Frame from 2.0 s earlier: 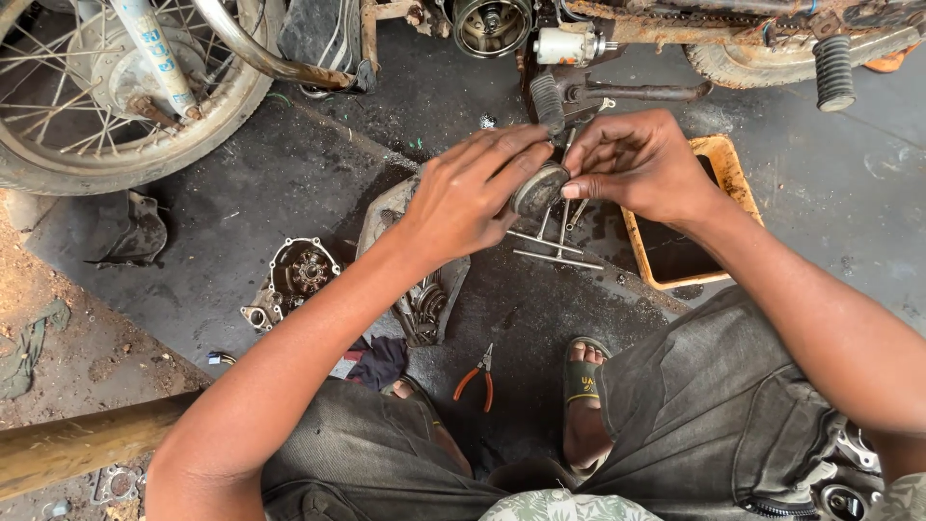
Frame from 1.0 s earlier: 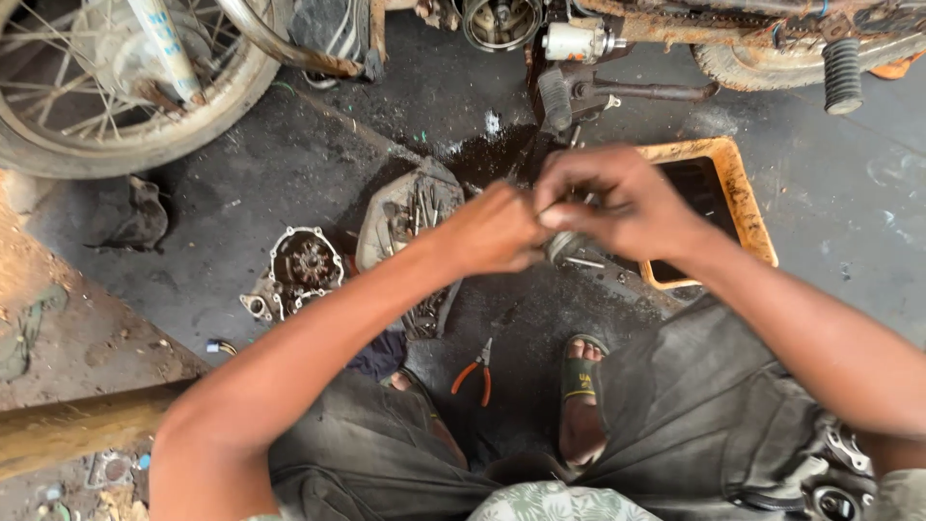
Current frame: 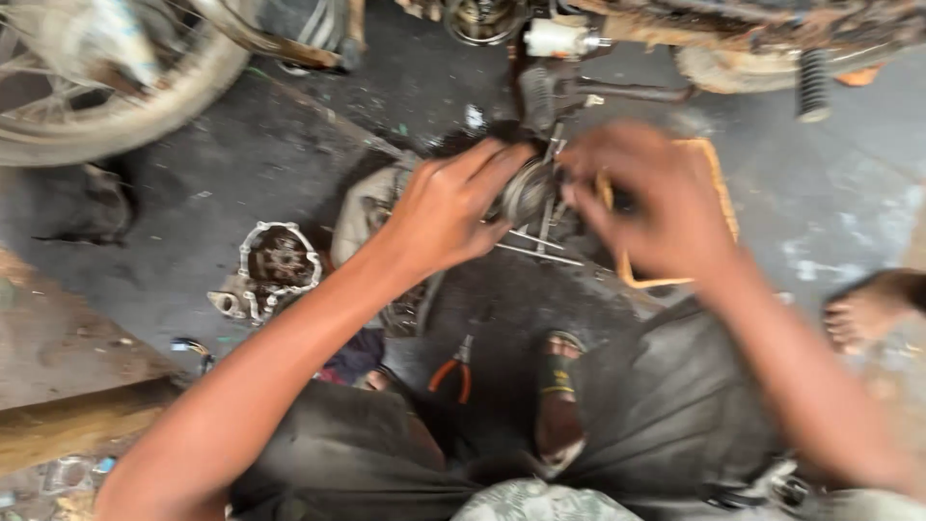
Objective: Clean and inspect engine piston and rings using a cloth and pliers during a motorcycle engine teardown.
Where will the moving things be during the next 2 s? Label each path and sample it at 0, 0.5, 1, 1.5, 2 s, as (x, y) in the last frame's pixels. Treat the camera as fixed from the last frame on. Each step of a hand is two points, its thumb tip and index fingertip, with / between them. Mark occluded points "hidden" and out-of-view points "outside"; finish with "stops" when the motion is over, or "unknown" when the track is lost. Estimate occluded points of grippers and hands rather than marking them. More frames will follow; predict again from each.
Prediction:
metal engine piston: (528, 191) (532, 220) (535, 248) (530, 247) (511, 218)
left hand: (504, 217)/(528, 145) (520, 246)/(531, 176) (525, 274)/(527, 209) (526, 275)/(527, 207) (530, 253)/(506, 194)
right hand: (573, 192)/(577, 166) (685, 217)/(687, 201) (563, 229)/(556, 217) (556, 234)/(553, 229) (549, 233)/(557, 223)

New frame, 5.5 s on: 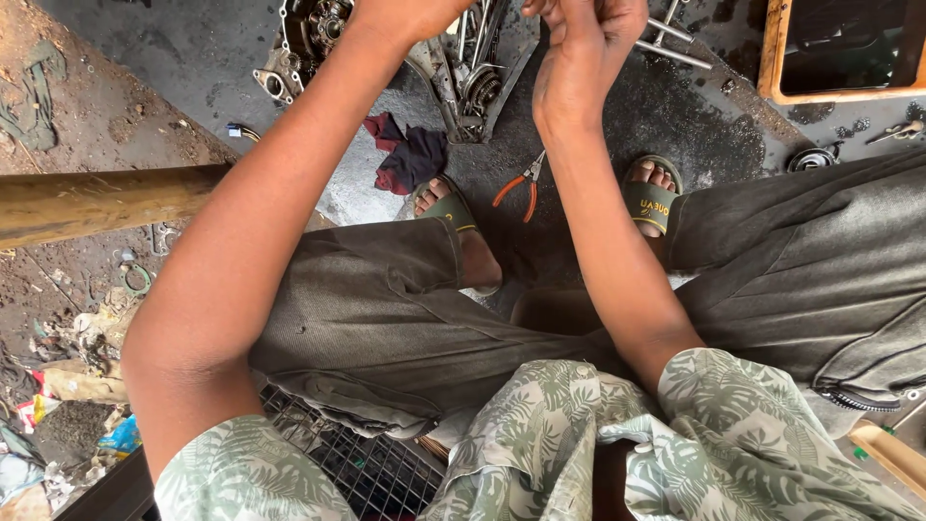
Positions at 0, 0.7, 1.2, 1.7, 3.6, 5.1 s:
right hand: outside/(561, 4) outside outside outside outside (555, 5)/outside

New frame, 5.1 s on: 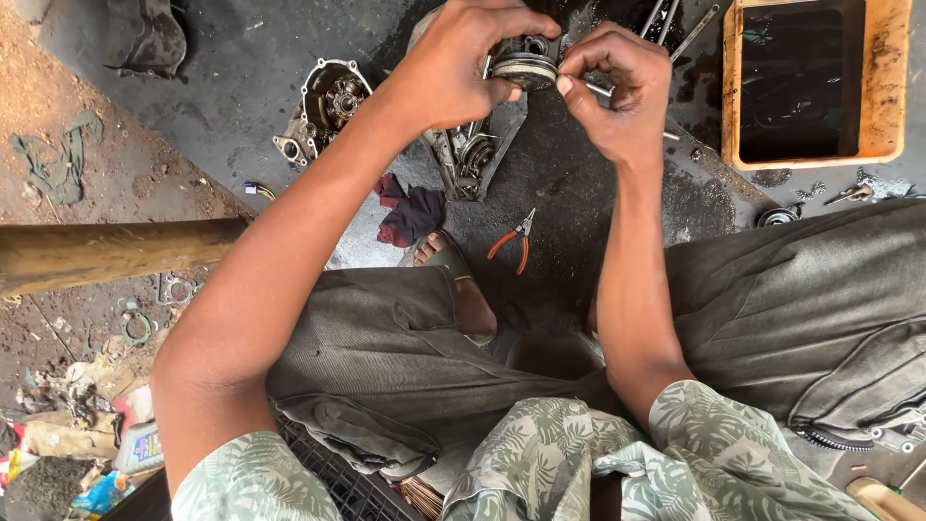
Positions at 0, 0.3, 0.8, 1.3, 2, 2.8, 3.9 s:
metal engine piston: (524, 64) (516, 67) (518, 69) (520, 69) (519, 64) (537, 62) (522, 89)
left hand: (520, 95)/(551, 25) (505, 88)/(545, 27) (510, 92)/(543, 35) (507, 90)/(539, 35) (506, 85)/(532, 26) (529, 99)/(551, 21) (522, 107)/(534, 75)
right hand: (563, 75)/(569, 71) (557, 79)/(558, 73) (554, 87)/(553, 78) (555, 85)/(555, 76) (551, 81)/(548, 79) (566, 48)/(576, 46) (542, 63)/(553, 58)

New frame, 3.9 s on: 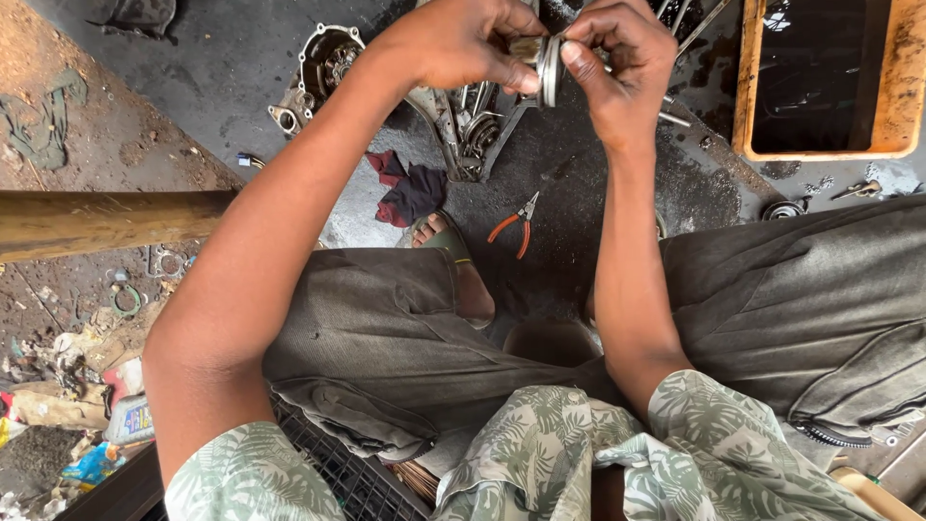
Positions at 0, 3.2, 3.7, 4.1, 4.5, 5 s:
metal engine piston: (537, 68) hidden hidden hidden outside outside
left hand: (536, 87)/(550, 53) (375, 106)/(385, 112) unknown
right hand: (560, 41)/(572, 35) (733, 62)/(729, 59) unknown

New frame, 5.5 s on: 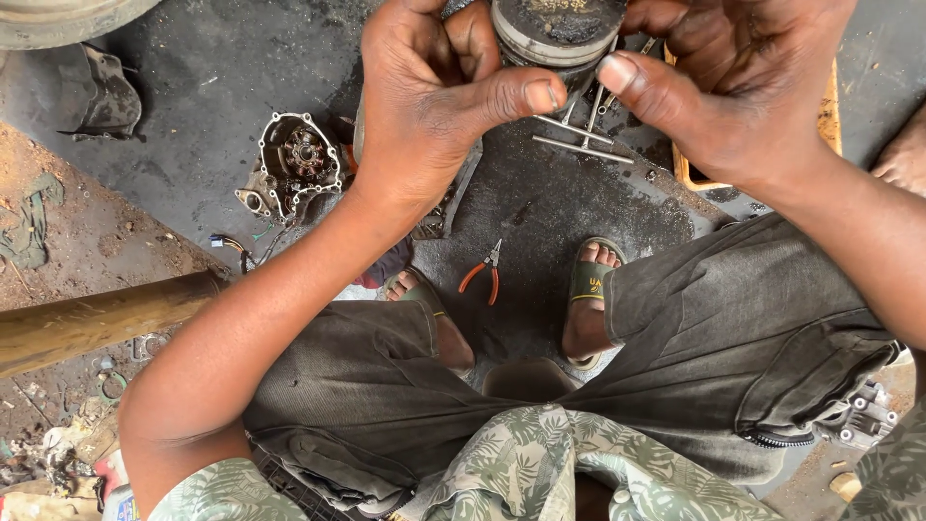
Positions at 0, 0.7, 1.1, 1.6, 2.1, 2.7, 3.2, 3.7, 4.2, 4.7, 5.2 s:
metal engine piston: (557, 32) (559, 29) (555, 32) (563, 32) (565, 35) (549, 25) (556, 26) (571, 44) (563, 75) (565, 76) (573, 48)
left hand: (551, 91)/outside (536, 84)/outside (529, 81)/outside (542, 99)/outside (546, 94)/outside (531, 50)/(503, 17) (535, 60)/(504, 7) (562, 120)/outside (545, 118)/(557, 33) (537, 111)/(573, 50) (542, 104)/outside
right hand: (630, 78)/(656, 11) (613, 64)/outside (613, 82)/outside (609, 95)/(648, 11) (630, 67)/(645, 3) (601, 81)/outside (569, 105)/outside (579, 122)/outside (593, 108)/outside (592, 111)/(607, 5) (576, 95)/outside

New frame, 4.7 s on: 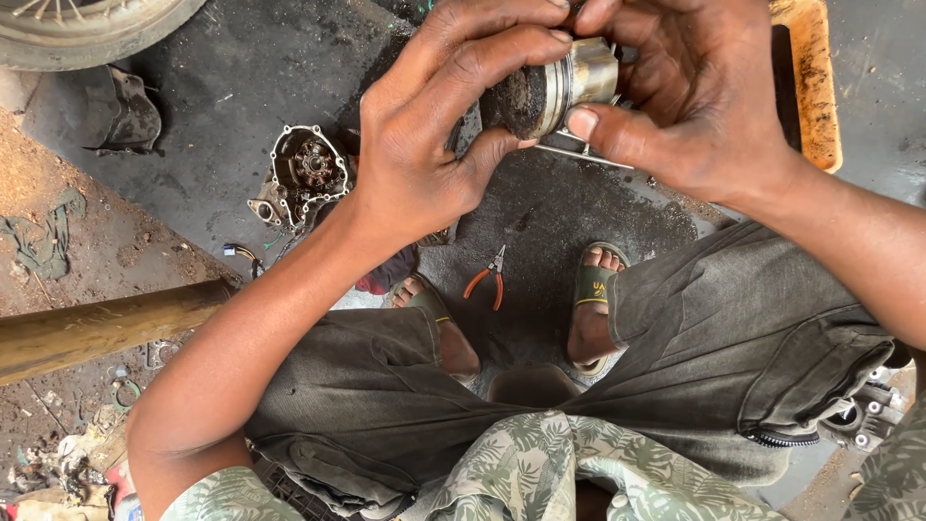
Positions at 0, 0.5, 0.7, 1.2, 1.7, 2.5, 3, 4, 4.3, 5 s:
metal engine piston: (553, 84) (560, 57) (549, 55) (544, 59) (550, 61) (561, 62) (569, 61) (556, 68) (558, 57) (541, 55)
left hand: (529, 118)/(557, 59) (533, 111)/outside (521, 104)/outside (514, 108)/(505, 2) (524, 111)/(512, 4) (556, 123)/(515, 20) (563, 130)/(516, 26) (542, 103)/(514, 2) (537, 82)/outside (543, 124)/(516, 8)
right hand: (579, 117)/(590, 17) (566, 103)/outside (562, 117)/(597, 12) (563, 118)/(593, 10) (559, 117)/(594, 6) (576, 96)/outside (577, 111)/outside (566, 134)/(595, 38) (596, 45)/(590, 30) outside

